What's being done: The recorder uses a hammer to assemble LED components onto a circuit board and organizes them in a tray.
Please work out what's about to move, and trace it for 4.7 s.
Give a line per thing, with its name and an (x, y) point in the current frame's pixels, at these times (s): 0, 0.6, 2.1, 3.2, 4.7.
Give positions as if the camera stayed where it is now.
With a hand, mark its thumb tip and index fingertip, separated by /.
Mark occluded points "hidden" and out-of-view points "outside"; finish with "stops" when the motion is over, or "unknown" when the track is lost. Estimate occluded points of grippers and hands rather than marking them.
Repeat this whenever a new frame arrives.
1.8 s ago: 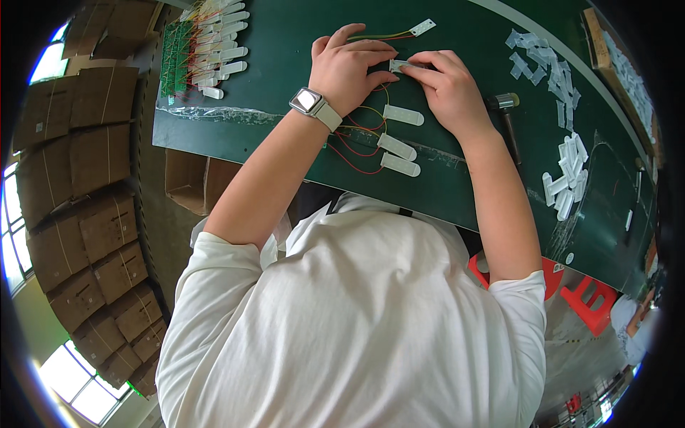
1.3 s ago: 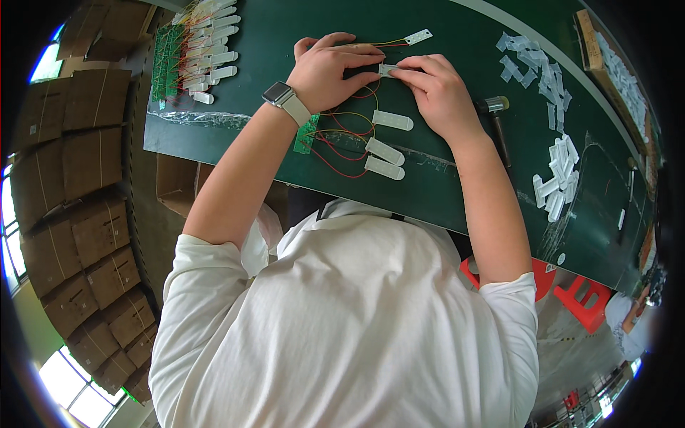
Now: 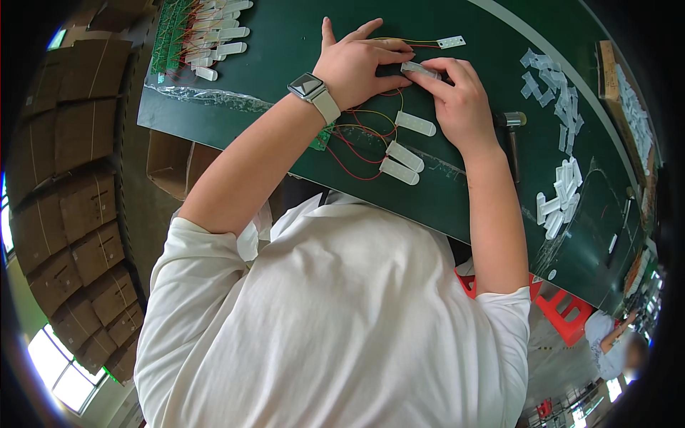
translucent plastic cover: hidden hidden hidden (542, 97) (423, 72)
right hand: (433, 85)/(411, 72) (431, 83)/(413, 72) (433, 78)/(420, 60) (533, 102)/(541, 92) (429, 81)/(433, 73)

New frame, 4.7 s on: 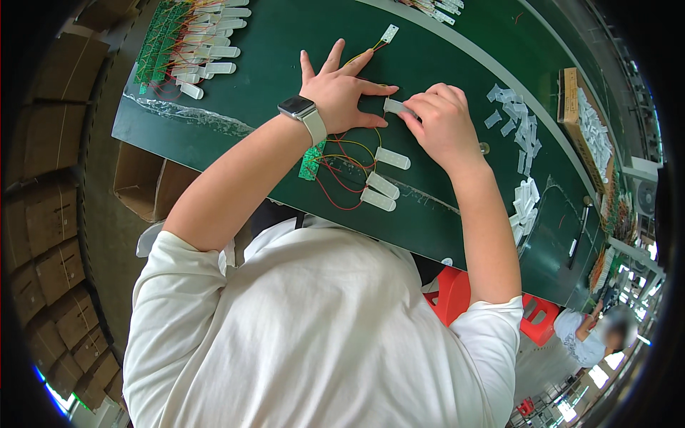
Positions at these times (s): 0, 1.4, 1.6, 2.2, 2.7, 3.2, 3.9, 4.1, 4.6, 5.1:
black-handled mallet: (485, 150) (480, 198) (483, 195) (429, 153) (467, 154) (474, 169) (489, 189) stops
green circuit board with wired LEDs: (314, 153) (314, 153) (314, 153) (314, 153) (314, 153) (314, 153) (314, 153) (314, 153) (300, 124) (300, 126)
right hand: (403, 115)/(408, 107) (468, 241)/(485, 236) (471, 241)/(467, 235) (438, 205)/(441, 194) (458, 209)/(462, 197) (467, 216)/(468, 201) (483, 225)/(496, 217) (480, 224)/(492, 215) (475, 224)/(490, 216) (515, 233)/(526, 228)

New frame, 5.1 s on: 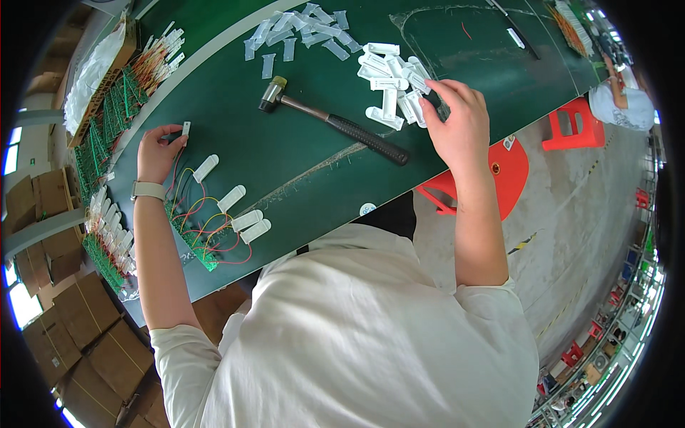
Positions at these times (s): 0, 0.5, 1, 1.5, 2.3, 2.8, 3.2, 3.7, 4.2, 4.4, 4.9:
green circuit board with wired LEDs: (190, 235) (193, 240) (190, 240) (171, 240) (159, 275) stops
white plastic LED housing: hidden hidden (424, 78) (429, 58) (232, 122) (217, 132) (211, 131) (212, 134) stops
left hand: (183, 139)/(176, 128) (187, 141)/(197, 113) (195, 158)/(186, 150) (156, 153)/(171, 152) (207, 162)/(200, 155) (192, 157)/(191, 156) (195, 151)/(194, 150) (196, 146)/(196, 147) (196, 151)/(195, 150) (191, 153)/(189, 148) (206, 155)/(201, 156)
right hand: (423, 100)/(427, 83) (425, 93)/(428, 72) (421, 82)/(425, 67) (420, 63)/(426, 56) (241, 116)/(236, 106) (226, 124)/(206, 116) (225, 127)/(209, 127) (224, 129)/(211, 132) (227, 135)/(213, 138) (221, 137)/(212, 138) (217, 139)/(215, 136)

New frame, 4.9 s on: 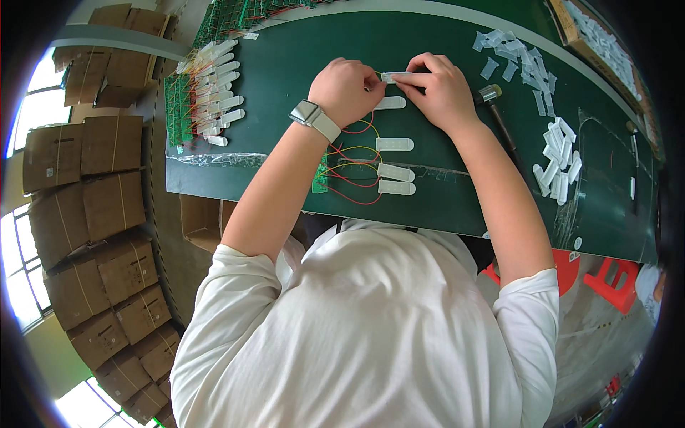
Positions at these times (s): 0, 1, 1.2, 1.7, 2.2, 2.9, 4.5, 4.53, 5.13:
green circuit board with wired LEDs: (321, 169) (319, 135) stops
white plastic LED housing: (397, 78) (387, 69) (386, 69) (388, 69) (389, 69) (389, 67) (387, 78) (388, 75) (388, 68)
left hand: (379, 87)/(370, 84) (369, 73)/(372, 59) (372, 78)/(373, 59) (375, 81)/(379, 56) (382, 88)/(383, 57) (385, 95)/(383, 53) (375, 105)/(375, 60) (374, 105)/(374, 60) (371, 90)/(373, 49)
right hand: (399, 83)/(398, 79) (390, 76)/(385, 71) (391, 77)/(384, 71) (392, 77)/(385, 71) (395, 76)/(387, 69) (397, 73)/(387, 68) (390, 84)/(375, 76) (389, 85)/(376, 76) (548, 105)/(549, 89)

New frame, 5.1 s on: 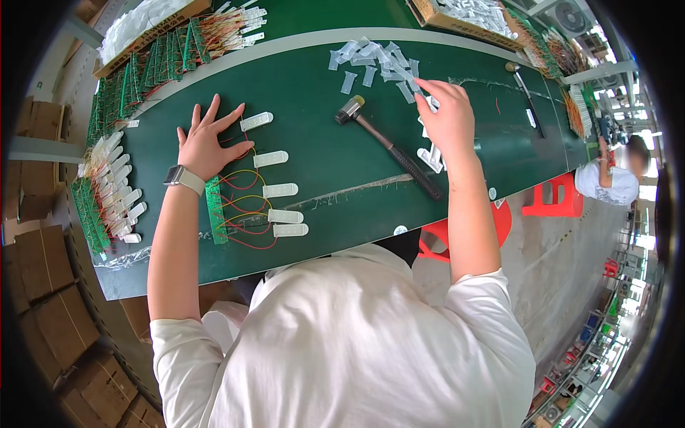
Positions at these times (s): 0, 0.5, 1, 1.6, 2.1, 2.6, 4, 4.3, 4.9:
black-handled mallet: (390, 147) (390, 147) (390, 147) (390, 147) (390, 147) (390, 147) (395, 146) (375, 150) (293, 135)
translucent plastic cover: hidden (393, 81) (365, 83) (315, 138) (261, 124) stops
right hand: (416, 96)/(413, 81) (392, 84)/(400, 78) (372, 87)/(374, 82) (319, 143)/(317, 131) (267, 127)/(264, 115) (263, 128)/(262, 117) (415, 169)/(424, 158) (399, 172)/(396, 172) (331, 153)/(328, 143)

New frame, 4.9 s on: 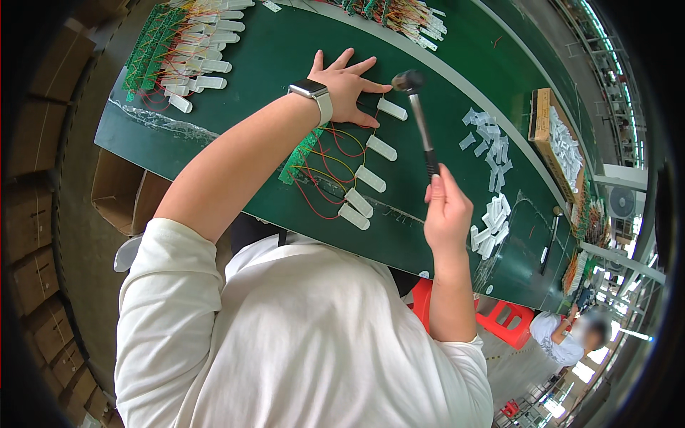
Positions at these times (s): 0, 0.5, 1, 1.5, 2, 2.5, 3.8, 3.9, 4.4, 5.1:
black-handled mallet: (427, 144) (429, 162) (490, 127) (499, 160) (470, 141) (491, 148) (481, 130) (486, 134) (448, 121) (425, 118)
green circuit board with wired LEDs: (302, 151) (302, 151) (302, 151) (302, 151) (308, 135) (298, 112) (231, 21) (226, 14) stops
right hand: (432, 178)/(430, 168) (436, 189)/(433, 180) (455, 135)/(450, 130) (434, 142)/(435, 166) (428, 132)/(431, 158) (443, 130)/(441, 154) (437, 131)/(431, 150) (437, 131)/(431, 151) (418, 135)/(416, 145) (404, 140)/(409, 147)

